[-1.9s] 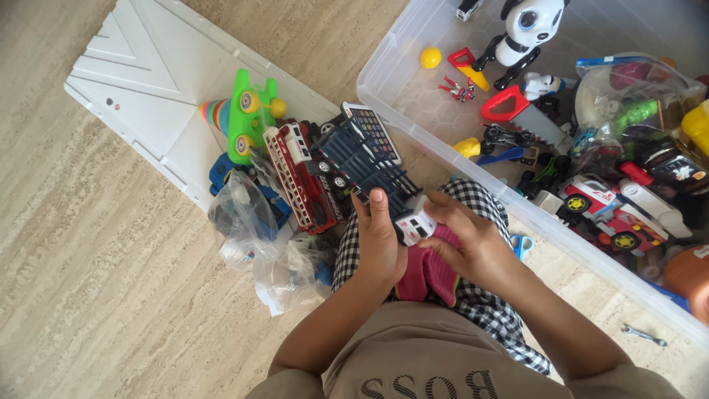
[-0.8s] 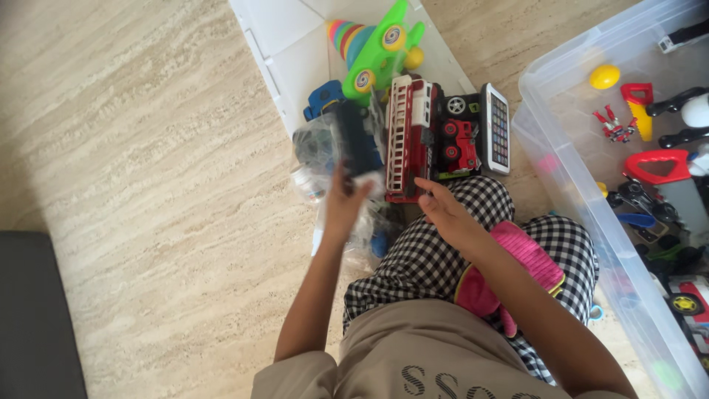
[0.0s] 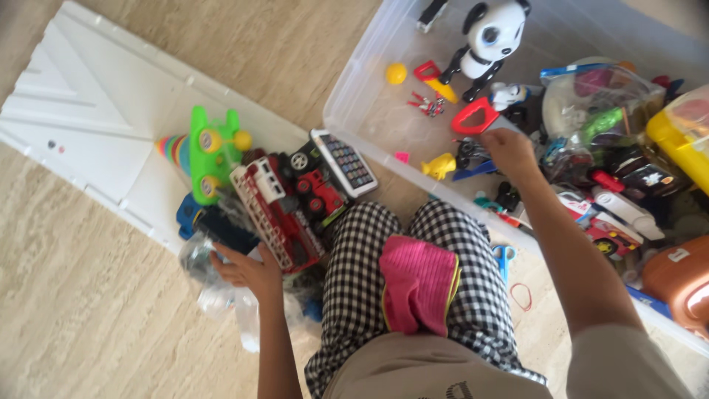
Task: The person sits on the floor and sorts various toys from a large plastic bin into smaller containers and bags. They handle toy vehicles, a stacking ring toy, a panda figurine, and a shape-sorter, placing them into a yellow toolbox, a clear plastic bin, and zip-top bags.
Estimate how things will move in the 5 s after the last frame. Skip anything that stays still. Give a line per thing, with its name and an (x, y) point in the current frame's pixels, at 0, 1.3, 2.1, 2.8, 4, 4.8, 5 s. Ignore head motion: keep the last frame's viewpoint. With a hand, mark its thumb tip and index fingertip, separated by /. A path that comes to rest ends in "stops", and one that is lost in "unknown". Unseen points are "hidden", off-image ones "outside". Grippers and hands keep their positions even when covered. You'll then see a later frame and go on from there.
toy saw with red handle and grey blade: (490, 122) outside outside (632, 211) (442, 297) (456, 287) (460, 284)
yellow toy toolbox with clear lid: (685, 131) outside outside (684, 323) (504, 261) (517, 253) (561, 292)
left hand: (264, 244)/(214, 246) (473, 218)/(481, 206) (462, 255)/(466, 240) (431, 229)/(434, 193) (411, 222)/(414, 212) (410, 227)/(402, 201) (426, 256)/(425, 227)
right hand: (488, 143)/(491, 135) outside outside (644, 170)/(589, 140) (440, 258)/(450, 248) (461, 254)/(470, 242) (463, 254)/(472, 237)

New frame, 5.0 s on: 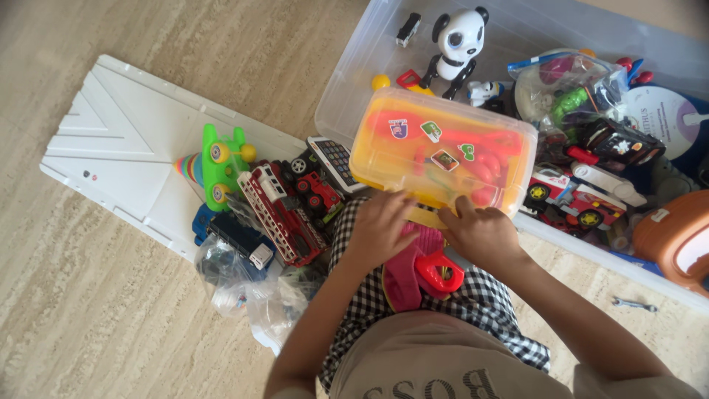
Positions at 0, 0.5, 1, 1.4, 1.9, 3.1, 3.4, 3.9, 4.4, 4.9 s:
toy saw with red handle and grey blade: (448, 266) (451, 261) (448, 276) (464, 240) (500, 86) (347, 253) (363, 222) stops
yellow toy toolbox with clear lid: (443, 156) (445, 151) (448, 160) (438, 170) (444, 196) (361, 221) (357, 215) (347, 215) (351, 207) (353, 195)
small toy saw with red handle and yellow blade: (413, 82) (413, 82) (413, 82) (413, 82) (413, 82) (413, 82) (413, 82) (413, 82) (423, 110) (365, 181)
left hand: (409, 234)/(405, 205) (422, 222)/(422, 205) (410, 218)/(417, 206) (407, 236)/(413, 219) (349, 206)/(344, 199) (298, 258)/(300, 245) (294, 251)/(297, 240) (289, 245)/(292, 237) (289, 238)/(294, 231) (315, 231)/(300, 222)
right hand: (444, 233)/(449, 215) (442, 232)/(457, 213) (437, 233)/(454, 221) (470, 181)/(476, 174) (533, 4)/(525, 25) (352, 248)/(353, 238) (376, 209)/(374, 200) (430, 116)/(430, 113) (430, 138)/(435, 136) (394, 185)/(391, 184)

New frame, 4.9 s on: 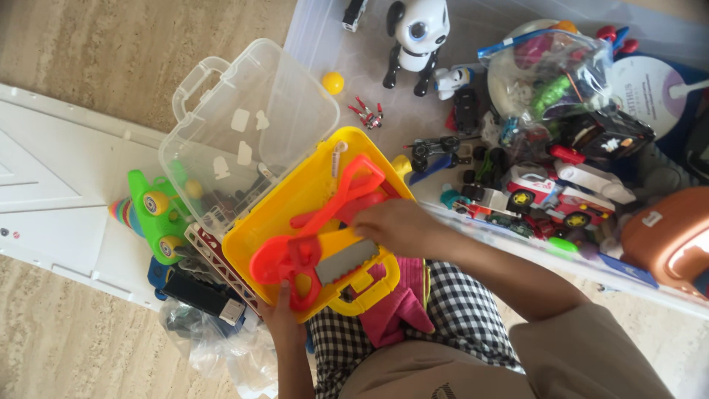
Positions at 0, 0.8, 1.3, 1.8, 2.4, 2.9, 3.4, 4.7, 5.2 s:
yellow toy toolbox with clear lid: (318, 224) (328, 221) (353, 223) (358, 222) (365, 219) (364, 227) (364, 230) (360, 216) (362, 220)
small toy saw with red handle and yellow blade: (323, 246) (354, 240) stops
blue plastic toy knife: (430, 168) (382, 218) (340, 261) (346, 229) stops
black toy car with stickers: (607, 137) (607, 137) (607, 137) (628, 128) (678, 138) (500, 267) (513, 274) stops
red and white toy rescue truck with yellow wheels: (562, 196) (562, 196) (562, 196) (562, 196) (562, 196) (562, 196) (559, 202) (581, 316) (570, 303)
left hand: (284, 281)/(265, 266) (282, 276)/(265, 264) (298, 271)/(281, 257) (292, 268)/(279, 254) (298, 258)/(281, 242) (292, 256)/(277, 239) (286, 262)/(276, 243) (276, 249)/(279, 227) (271, 258)/(280, 233)
right hand: (359, 232)/(356, 227) (434, 166)/(430, 160) (369, 258)/(370, 247) (567, 136)/(580, 110) (625, 169)/(693, 135) (491, 278)/(511, 265) (537, 208)/(535, 196) (555, 316)/(599, 312) (563, 280)/(549, 278)

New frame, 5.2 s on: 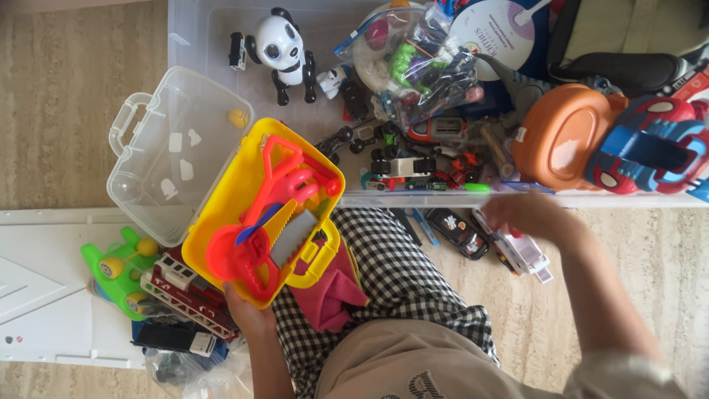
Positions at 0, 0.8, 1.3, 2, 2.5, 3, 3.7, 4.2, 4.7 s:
yellow toy toolbox with clear lid: (264, 213) (264, 202) (265, 206) (262, 222) (262, 222) (268, 223) (273, 218) (298, 205) (285, 208)
clear bag of small toys with blue zip: (412, 62) (425, 64) (442, 61) (482, 82) (303, 302) outside (244, 373) (223, 388) (223, 388)
left hand: (225, 283)/(233, 261) (229, 278)/(235, 261) (230, 279)/(237, 261) (226, 292)/(207, 288) (263, 365)/(242, 342) outside (212, 358)/(184, 372) (171, 224)/(173, 220) (146, 231)/(124, 226)
right hand: (500, 219)/(490, 222) (368, 83)/(395, 31) (457, 45)/(452, 40) (567, 4)/(537, 12) (318, 250)/(304, 265) (293, 300)/(277, 295) (315, 236)/(306, 226) (361, 225)/(381, 197) (356, 207)/(345, 214)

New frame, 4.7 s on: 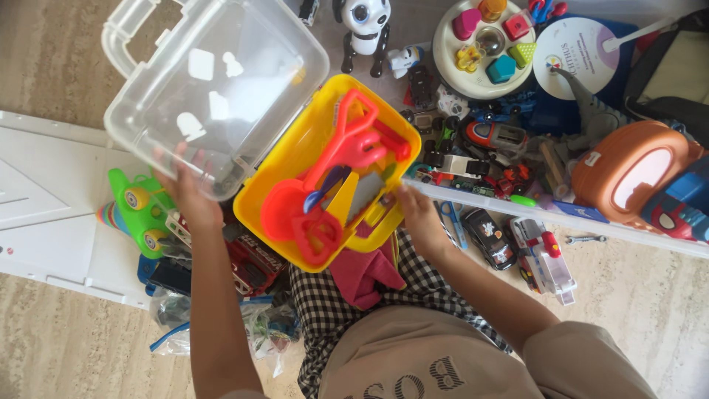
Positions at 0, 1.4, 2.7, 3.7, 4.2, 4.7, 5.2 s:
toy saw with red handle and grey blade: (354, 205) (353, 210) (362, 214) (186, 143) (173, 121) (224, 122) (221, 124)
yellow toy toolbox with clear lid: (327, 173) (340, 186) (326, 222) (101, 181) (129, 125) (182, 118) (192, 132)
small red and silver action figure: hidden hidden (324, 108) (324, 108) (324, 108) (324, 108) (284, 90)
small yellow ball: (297, 74) (297, 74) (297, 74) (297, 74) (297, 74) (297, 74) (280, 89)
left hand: (182, 164)/(157, 154) (306, 215)/(304, 192) (331, 259)/(304, 241) (168, 210)/(165, 197) (162, 148)/(171, 160) (210, 147)/(208, 168) (215, 159)/(222, 169)
right hand: (403, 188)/(387, 192) (414, 163)/(414, 154) (362, 203)/(381, 160) (380, 182)/(376, 162) (374, 145)/(373, 139) (337, 138)/(335, 108) (307, 103)/(296, 88)

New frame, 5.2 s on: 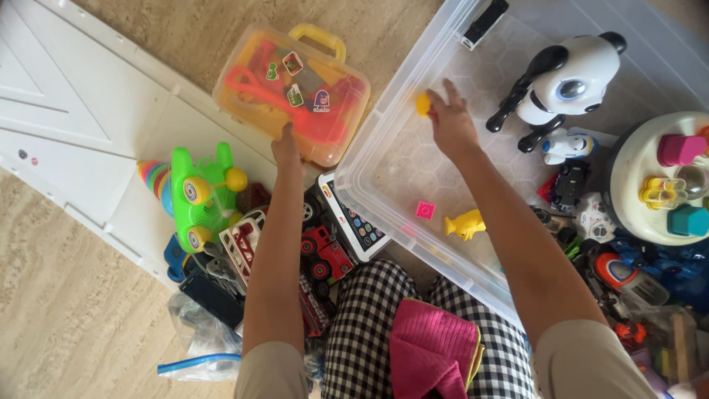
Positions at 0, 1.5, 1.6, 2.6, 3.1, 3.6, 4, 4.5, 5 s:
clear bag of small toys with blue zip: (206, 370) (232, 392) (247, 379) (255, 350) (241, 392) (245, 375) (255, 382) (254, 372) (259, 358)
small red and silver action figure: (434, 115) (475, 224) (487, 231) outside outside outside outside outside outside
small yellow ball: (423, 104) (464, 197) (477, 201) outside outside outside outside outside outside
left hand: (290, 124)/(288, 132) (226, 373)/(222, 371) (213, 373)/(213, 376) (237, 346)/(243, 349) outside/(221, 398) (276, 371)/(278, 361) (206, 350)/(203, 348) (267, 363)/(272, 365) (263, 376)/(265, 374)
right hand: (431, 116)/(429, 94) (463, 174)/(464, 150) (483, 168)/(490, 148) (286, 327)/(280, 313) (285, 357)/(279, 341) outside/(288, 373) outside/(319, 369) outside/(322, 391) (261, 371)/(276, 368)

